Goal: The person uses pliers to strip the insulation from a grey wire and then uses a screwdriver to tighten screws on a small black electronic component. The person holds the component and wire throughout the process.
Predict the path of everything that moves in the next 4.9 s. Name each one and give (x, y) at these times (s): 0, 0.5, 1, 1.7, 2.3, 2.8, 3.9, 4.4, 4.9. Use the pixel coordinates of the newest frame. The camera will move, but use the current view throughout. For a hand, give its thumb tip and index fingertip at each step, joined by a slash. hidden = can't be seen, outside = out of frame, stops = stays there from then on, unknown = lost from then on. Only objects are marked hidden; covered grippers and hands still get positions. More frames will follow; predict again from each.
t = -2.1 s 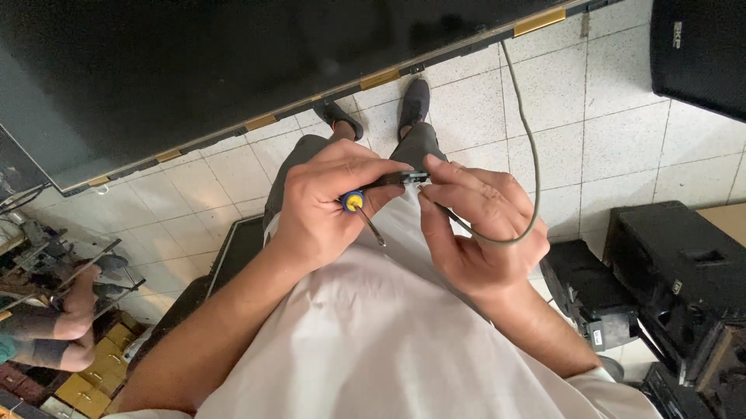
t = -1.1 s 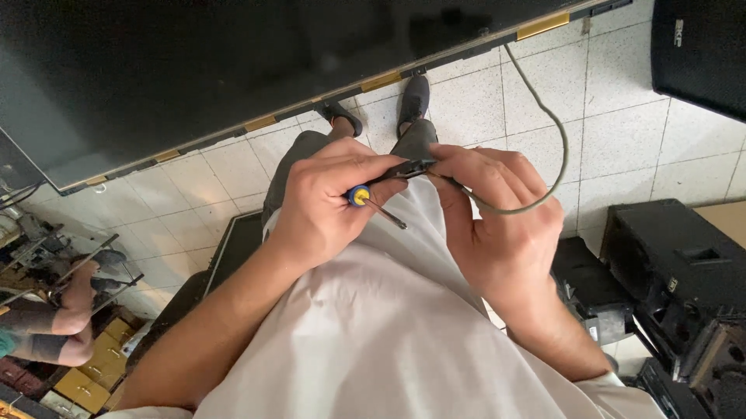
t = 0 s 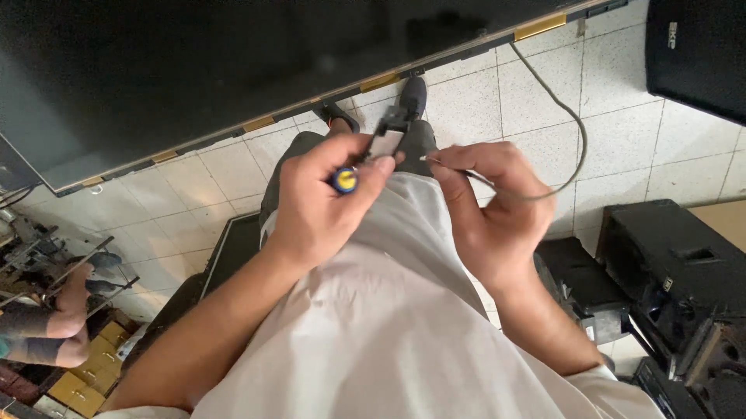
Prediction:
small black electronic component: (385, 140) (402, 169) (405, 166) (403, 175) (389, 157) (382, 164) (384, 155) (384, 163) (386, 167)
grey wire: (584, 151) (580, 147) (550, 159) (559, 154) (558, 154) (540, 170) (522, 163) (519, 166) (531, 168)
blue and yellow screwdriver: (345, 180) (345, 203) (354, 202) (356, 213) (341, 196) (350, 189) (352, 182) (352, 187) (356, 194)
left hand: (387, 162)/(390, 157) (406, 190)/(401, 177) (407, 187)/(397, 181) (403, 195)/(402, 169) (391, 179)/(384, 167) (384, 166)/(383, 155) (389, 166)/(379, 159) (390, 171)/(380, 167) (391, 173)/(386, 169)
right hand: (441, 163)/(446, 167) (439, 166)/(449, 163) (427, 167)/(437, 171) (430, 161)/(432, 160) (425, 151)/(424, 143) (420, 165)/(425, 167) (413, 165)/(413, 157) (410, 158)/(415, 167) (416, 160)/(421, 169)

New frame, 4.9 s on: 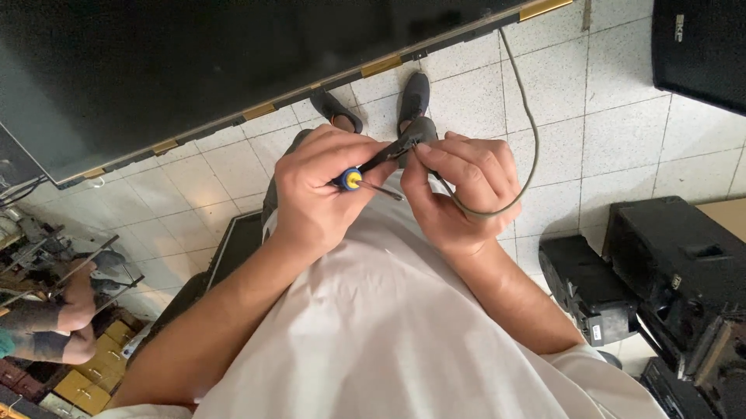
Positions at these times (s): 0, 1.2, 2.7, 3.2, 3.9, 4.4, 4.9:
grey wire: (536, 151) (518, 148) (528, 144) (539, 139) (534, 145) (509, 153) (498, 154)
blue and yellow screwdriver: (357, 180) (350, 180) (349, 184) (349, 190) (348, 195) (349, 191) (353, 187)
left hand: (393, 159)/(387, 154) (389, 163)/(385, 157) (377, 163)/(382, 158) (378, 167)/(382, 162) (378, 176)/(382, 166) (379, 166)/(381, 153) (382, 155)/(380, 152)
right hand: (418, 146)/(423, 154) (409, 148)/(409, 144) (417, 141)/(409, 150) (405, 148)/(406, 158) (404, 160)/(413, 164) (402, 148)/(408, 149) (402, 138)/(405, 143)

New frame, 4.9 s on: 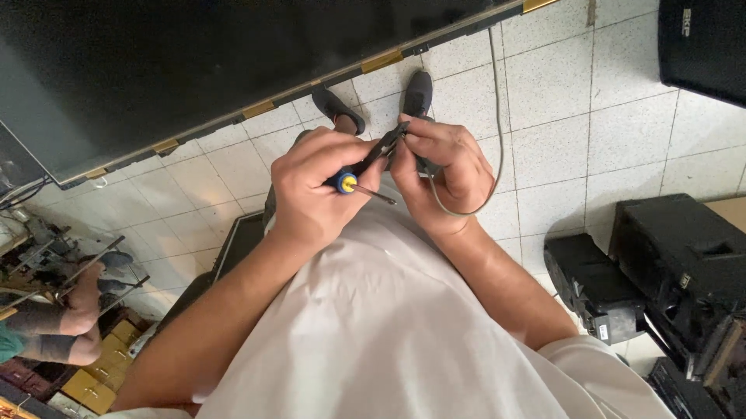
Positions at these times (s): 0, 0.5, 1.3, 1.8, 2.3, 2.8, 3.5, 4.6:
small black electronic component: (382, 145) (379, 138) (369, 122) (353, 120) (360, 133) (364, 143) (364, 145) (364, 158)
grey wire: (501, 151) (511, 146) (522, 144) (521, 96) (521, 42) (529, 68) (510, 129) (475, 139)
blue and yellow screwdriver: (353, 185) (349, 177) (336, 155) (322, 158) (331, 172) (330, 179) (331, 177) (335, 191)
left hand: (383, 153)/(381, 149) (376, 147)/(382, 137) (370, 132)/(366, 117) (354, 131)/(350, 123) (362, 144)/(357, 136) (362, 152)/(356, 148) (364, 151)/(361, 134) (368, 162)/(363, 149)
right hand: (403, 136)/(407, 141) (399, 128)/(402, 132) (406, 248)/(404, 232) (569, 92)/(567, 75) (466, 115)/(452, 112) (477, 90)/(484, 106) (402, 149)/(398, 143) (393, 158)/(390, 171)

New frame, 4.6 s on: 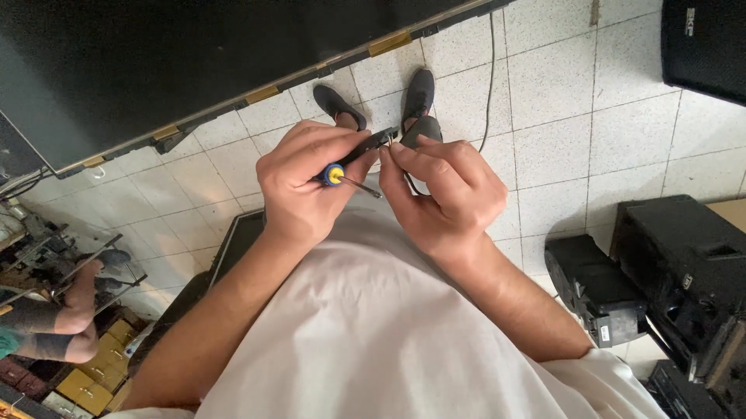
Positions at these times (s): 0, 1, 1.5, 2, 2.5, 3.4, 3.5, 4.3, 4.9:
small black electronic component: (369, 143) (370, 141) (374, 145) (381, 147) (382, 143) (385, 138) (386, 137) (385, 128) (442, 105)
grey wire: (487, 116) (511, 121) (516, 123) (516, 117) (516, 113) (508, 108) (510, 105) (500, 75) hidden
blue and yellow screwdriver: (339, 177) (335, 174) (339, 177) (342, 175) (342, 173) (349, 169) (347, 167) (351, 150) (220, 87)
left hand: (373, 148)/(369, 134) (377, 152)/(368, 138) (379, 155)/(371, 134) (387, 158)/(380, 141) (387, 154)/(382, 137) (388, 151)/(384, 138) (388, 150)/(383, 138) (391, 140)/(382, 133) (234, 104)/(250, 76)
right hand: (400, 143)/(397, 156) (408, 146)/(397, 141) (414, 146)/(403, 146) (420, 142)/(416, 155) (424, 142)/(408, 146) (430, 139)/(419, 137) (431, 137)/(419, 137) (436, 123)/(428, 119) (477, 49)/(491, 90)

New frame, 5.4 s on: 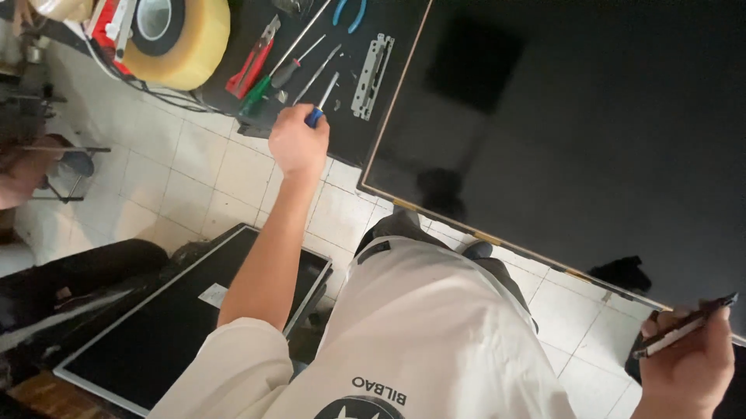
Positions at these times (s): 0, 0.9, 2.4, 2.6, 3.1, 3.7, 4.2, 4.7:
small black electronic component: (684, 327) (627, 339) (677, 352) (662, 352) (654, 338) (664, 341) (640, 332) (662, 331)
blue and yellow screwdriver: (319, 108) hidden (300, 104) (297, 101) (651, 334) (666, 341) (598, 315) (637, 316)
right hand: (724, 313)/(695, 309) (660, 353)/(665, 350) (692, 353)/(695, 373) (692, 346)/(676, 335) (652, 339)/(646, 309) (658, 346)/(656, 313) (632, 340)/(621, 319) (648, 336)/(641, 313)

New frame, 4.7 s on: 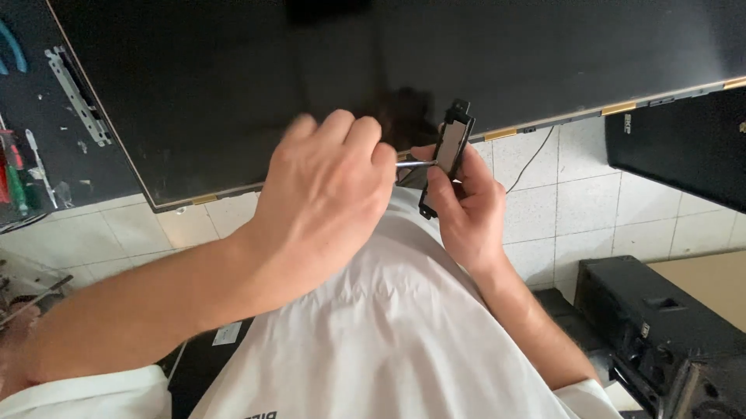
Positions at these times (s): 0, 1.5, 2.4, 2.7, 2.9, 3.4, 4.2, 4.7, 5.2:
small black electronic component: (446, 157) (467, 137) (473, 137) (457, 136) (464, 136) (472, 135) (427, 151) (420, 173) (410, 180)
blue and yellow screwdriver: (396, 165) (273, 116) (68, 146) (44, 147) (40, 158) stops
thin metal pry tool: (41, 169) (41, 169) (41, 169) (47, 164) (50, 161) (57, 154) (24, 140) (399, 133) (385, 132)
left hand: (359, 168)/(361, 187) (279, 119)/(277, 118) (69, 151)/(43, 145) (42, 149)/(6, 144) (51, 139)/(44, 131) (42, 180)/(35, 168) outside/(19, 127) (353, 101)/(351, 149) (374, 119)/(368, 125)
right hand: (437, 171)/(421, 153) (450, 142)/(458, 108) (467, 138)/(470, 144) (449, 145)/(450, 128) (451, 147)/(450, 131) (469, 140)/(459, 127) (422, 147)/(408, 150) (416, 167)/(415, 159) (410, 167)/(401, 167)

